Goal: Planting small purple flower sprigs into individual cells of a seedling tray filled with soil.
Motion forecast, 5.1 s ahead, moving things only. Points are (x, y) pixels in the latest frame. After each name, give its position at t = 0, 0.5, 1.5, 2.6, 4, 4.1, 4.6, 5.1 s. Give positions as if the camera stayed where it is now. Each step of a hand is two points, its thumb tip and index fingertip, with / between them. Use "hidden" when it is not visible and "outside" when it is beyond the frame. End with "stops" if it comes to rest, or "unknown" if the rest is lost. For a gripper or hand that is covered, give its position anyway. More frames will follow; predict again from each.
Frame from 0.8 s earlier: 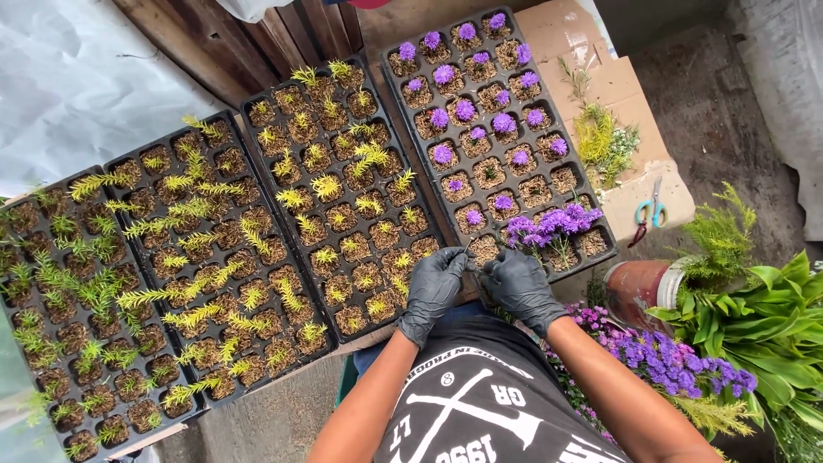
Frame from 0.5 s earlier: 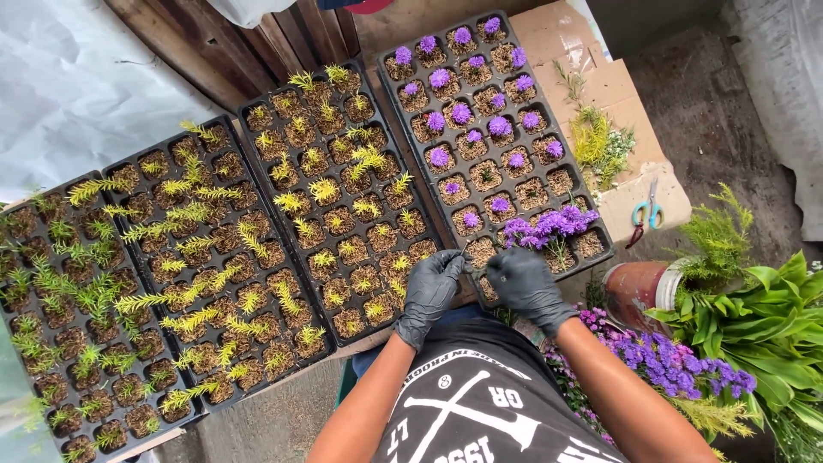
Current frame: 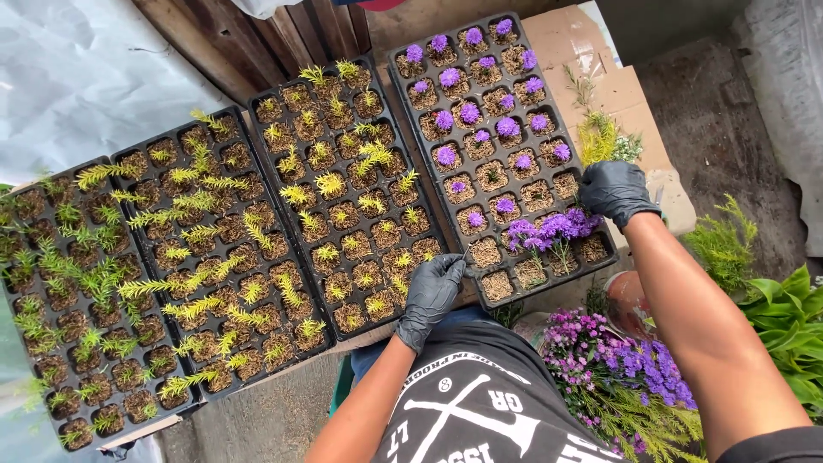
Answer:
stem with a cluster of purple flowers: (585, 225) (585, 225) (585, 225) (581, 222) (486, 305) (478, 314) (471, 318) (526, 315)
thin bare green stem: (465, 255) (461, 255) (466, 253) hidden hidden hidden (416, 293) hidden
left hand: (461, 262)/(467, 264) (458, 264)/(465, 269) (463, 261)/(470, 266) (471, 266)/(477, 270) (402, 276)/(405, 279) (387, 273)/(390, 278) (416, 286)/(422, 293) (480, 252)/(476, 252)
right hand: (581, 185)/(584, 184) (567, 185)/(574, 183) (588, 182)/(589, 175) (579, 206)/(587, 204) (493, 300)/(498, 296) (483, 313)/(488, 308) (479, 315)/(489, 312) (536, 315)/(545, 316)

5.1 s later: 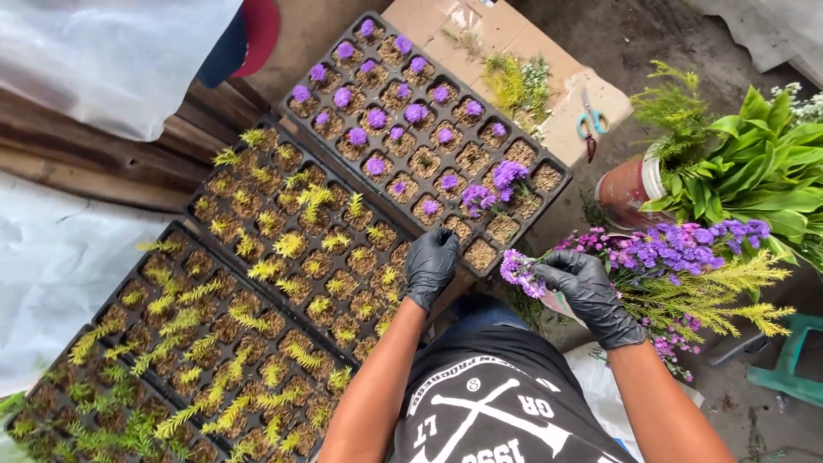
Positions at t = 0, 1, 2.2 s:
stem with a cluster of purple flowers: (522, 273) (498, 246) (571, 214)
left hand: (456, 236)/(454, 238) (467, 251)/(459, 245) (459, 258)/(457, 251)
right hand: (530, 268)/(538, 265) (504, 241)/(508, 236) (578, 211)/(585, 208)

